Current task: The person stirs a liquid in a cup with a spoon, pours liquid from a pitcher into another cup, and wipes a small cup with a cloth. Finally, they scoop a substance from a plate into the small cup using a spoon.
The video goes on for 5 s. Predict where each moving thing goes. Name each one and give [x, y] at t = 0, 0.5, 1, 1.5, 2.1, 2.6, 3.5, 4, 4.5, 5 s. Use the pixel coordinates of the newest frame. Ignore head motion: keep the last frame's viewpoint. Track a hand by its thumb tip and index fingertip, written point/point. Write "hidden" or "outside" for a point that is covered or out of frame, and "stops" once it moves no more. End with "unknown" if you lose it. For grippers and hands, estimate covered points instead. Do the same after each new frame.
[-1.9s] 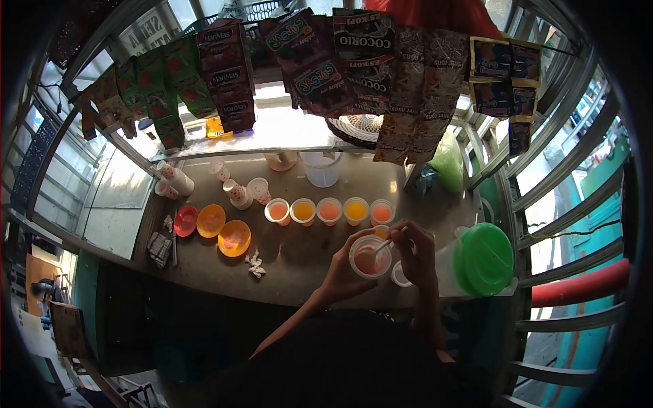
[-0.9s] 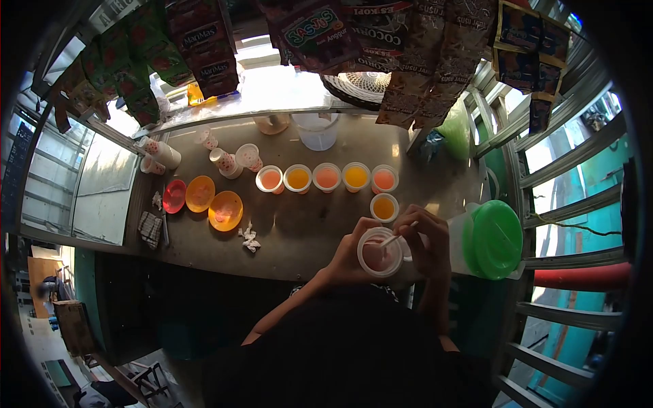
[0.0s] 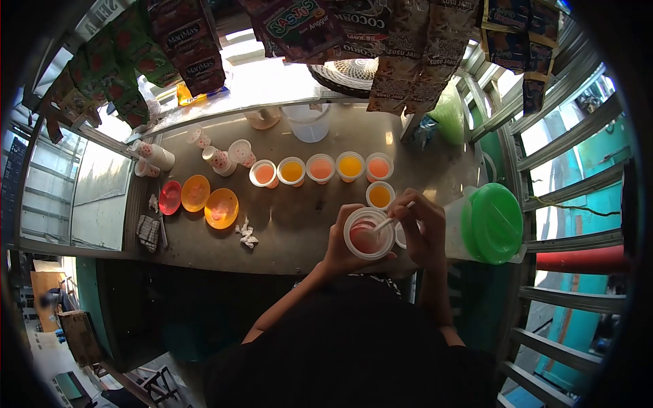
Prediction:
plastic cup of pink drink: [368, 234] [373, 229] [366, 214] [377, 222] [396, 216] [404, 221] [399, 221] [402, 223] [411, 228] [415, 225]
white plastic spoon: [377, 228] [388, 218] [370, 201] [384, 207] [405, 199] [410, 203] [405, 203] [403, 197] [418, 203] [423, 200]
clear pitcher with green lid: [483, 224] [483, 224] [483, 224] [483, 222] [486, 209] [474, 217] [475, 213] [480, 219] [480, 229] [487, 221]
left hand: [393, 254]/[372, 213] [390, 243]/[375, 206] [384, 230]/[373, 207] [392, 236]/[377, 209] [409, 228]/[396, 198] [419, 235]/[406, 202] [417, 236]/[403, 200] [420, 239]/[405, 200] [424, 244]/[417, 208] [430, 244]/[422, 204]
right hand: [390, 213]/[391, 214] [405, 206]/[403, 207] [498, 270]/[499, 266] [515, 228]/[512, 221] [511, 213]/[530, 191] [485, 226]/[512, 193] [471, 234]/[500, 197] [504, 224]/[528, 194] [501, 232]/[521, 205] [491, 235]/[520, 200]

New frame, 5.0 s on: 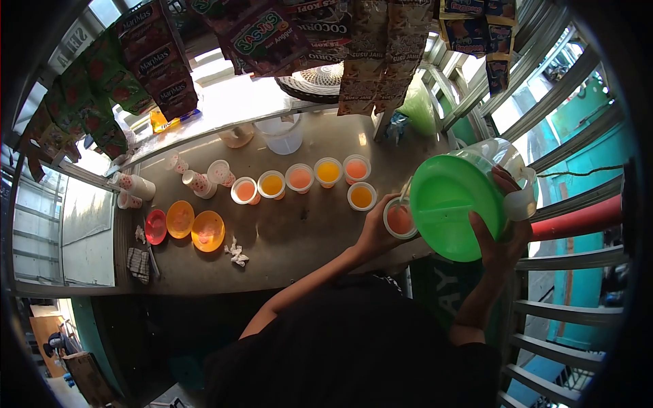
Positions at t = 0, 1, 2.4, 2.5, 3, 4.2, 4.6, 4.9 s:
plastic cup of pink drink: [400, 218] [394, 216] [367, 245] [367, 247] [358, 246] [248, 249] [234, 255] [229, 253]
white plastic spoon: [404, 193] [395, 189] [370, 233] [371, 233] [368, 235] [238, 274] [221, 262] [211, 268]
left hand: [417, 234]/[404, 197] [416, 234]/[397, 193] [391, 263]/[374, 223] [391, 264]/[373, 223] [387, 260]/[360, 224] [267, 263]/[248, 230] [254, 271]/[237, 234] [248, 269]/[232, 235]
right hand: [475, 214]/[497, 175] [502, 193]/[497, 187] [372, 216]/[375, 215] [370, 224]/[373, 224] [372, 227]/[375, 223] [243, 289]/[244, 282] [225, 277]/[227, 271] [214, 272]/[216, 269]

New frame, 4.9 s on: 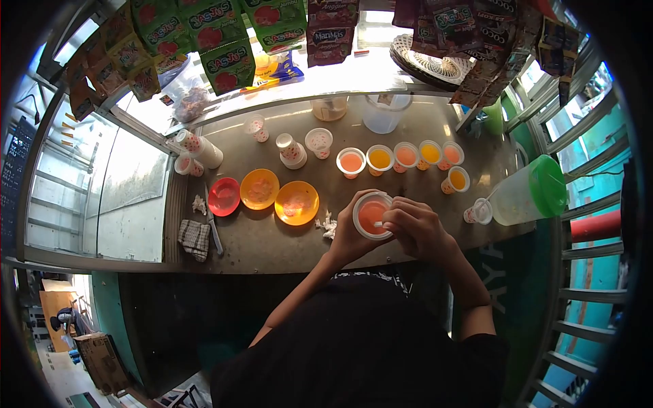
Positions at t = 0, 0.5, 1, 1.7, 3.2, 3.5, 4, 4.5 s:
plastic cup of pink drink: [374, 215] [393, 211] [444, 204] [489, 209] [487, 198] [488, 193] [484, 191] [475, 189]
white plastic spoon: [380, 224] [398, 213] [456, 201] [501, 205] [503, 193] [504, 189] [501, 182] [490, 183]
left hand: [398, 232]/[380, 195] [414, 227]/[398, 191] [462, 216]/[445, 186] [500, 215]/[484, 192] [499, 211]/[481, 182] [499, 206]/[481, 178] [495, 204]/[478, 175] [487, 200]/[469, 173]
right hand: [381, 229]/[390, 225] [399, 216]/[404, 210] [458, 204]/[462, 199] [503, 208]/[507, 205] [506, 194]/[509, 192] [506, 189]/[509, 188] [502, 184]/[504, 181] [492, 184]/[493, 181]

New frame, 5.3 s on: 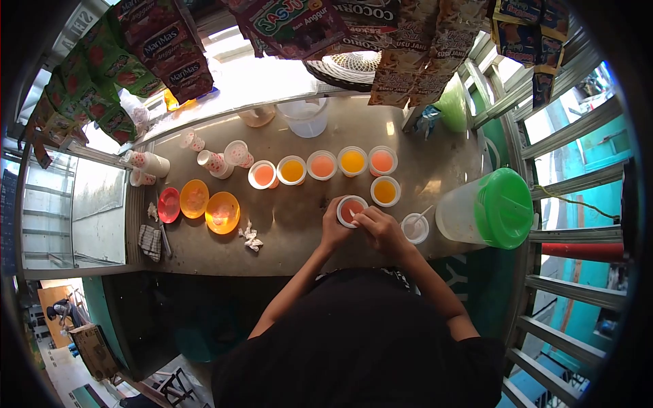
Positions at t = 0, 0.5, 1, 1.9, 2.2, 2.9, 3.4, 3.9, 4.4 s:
plastic cup of pink drink: [352, 211] [354, 202] [352, 198] stops
white plastic spoon: [353, 214] [359, 207] [358, 197] [360, 182] [359, 182] [382, 184] [368, 170] [236, 149] hidden
left hand: [361, 218]/[350, 198] [362, 210]/[353, 190] [361, 206]/[347, 186] [361, 206]/[350, 183] [361, 206]/[349, 182] [353, 226]/[322, 196] [303, 235]/[279, 227] [219, 240]/[211, 236] [195, 200]/[187, 193]
right hand: [359, 228]/[357, 221] [360, 211]/[361, 205] [362, 201]/[360, 195] [360, 181]/[360, 175] [362, 183]/[360, 177] [399, 196]/[398, 193] [410, 160]/[395, 168] [226, 142]/[233, 140] [204, 165]/[202, 151]

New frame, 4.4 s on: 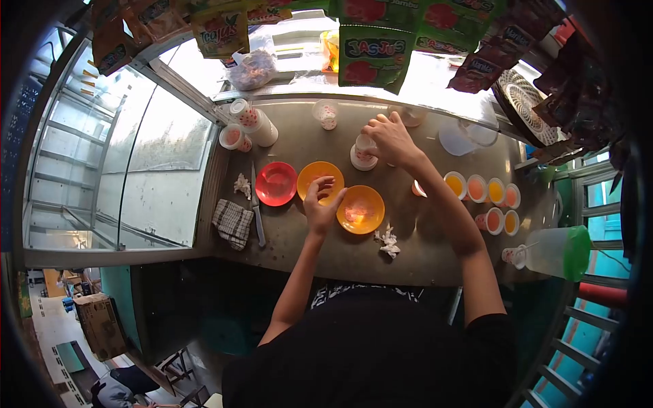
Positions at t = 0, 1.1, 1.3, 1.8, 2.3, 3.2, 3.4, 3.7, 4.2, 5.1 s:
empty polka-dot plastic cup: [364, 148] [367, 143] [388, 148] [426, 242] [405, 237] [391, 222] [389, 227] [402, 229] [419, 244] [422, 244]
crumpled white tissue: [388, 242] [388, 242] [388, 242] [388, 242] [388, 242] [419, 230] [400, 251] [424, 255] [424, 233] [433, 240]
left hand: [345, 190]/[332, 178] [370, 176]/[349, 139] [373, 183]/[351, 146] [398, 236]/[395, 225] [365, 233]/[366, 229] [366, 213]/[372, 213] [362, 218]/[369, 214] [376, 221]/[383, 215] [410, 232]/[415, 224] [406, 219]/[417, 217]
right hand: [366, 152]/[365, 135] [374, 148]/[363, 125] [397, 164]/[397, 135] [431, 252]/[444, 249] [441, 244]/[440, 252] [417, 240]/[416, 229] [406, 267]/[402, 256] [426, 267]/[423, 256] [426, 247]/[426, 238] [435, 252]/[436, 245]

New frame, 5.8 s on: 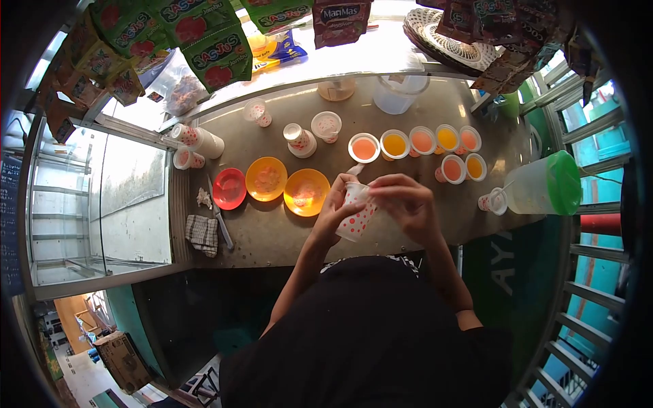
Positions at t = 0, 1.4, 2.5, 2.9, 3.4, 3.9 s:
empty polka-dot plastic cup: [357, 217] [351, 214] [348, 210] [356, 212] [377, 219] [386, 224]
crumpled white tissue: [357, 193] [356, 191] [371, 219] [366, 220] [401, 205] [432, 261]
left hand: [359, 198]/[355, 183] [338, 193]/[359, 181] [318, 181]/[341, 184] [333, 181]/[363, 176] [347, 195]/[393, 169] [394, 232]/[382, 181]
right hand: [383, 198]/[380, 187] [366, 199]/[364, 192] [382, 223]/[378, 211] [366, 231]/[365, 221] [389, 214]/[392, 204] [400, 248]/[395, 244]

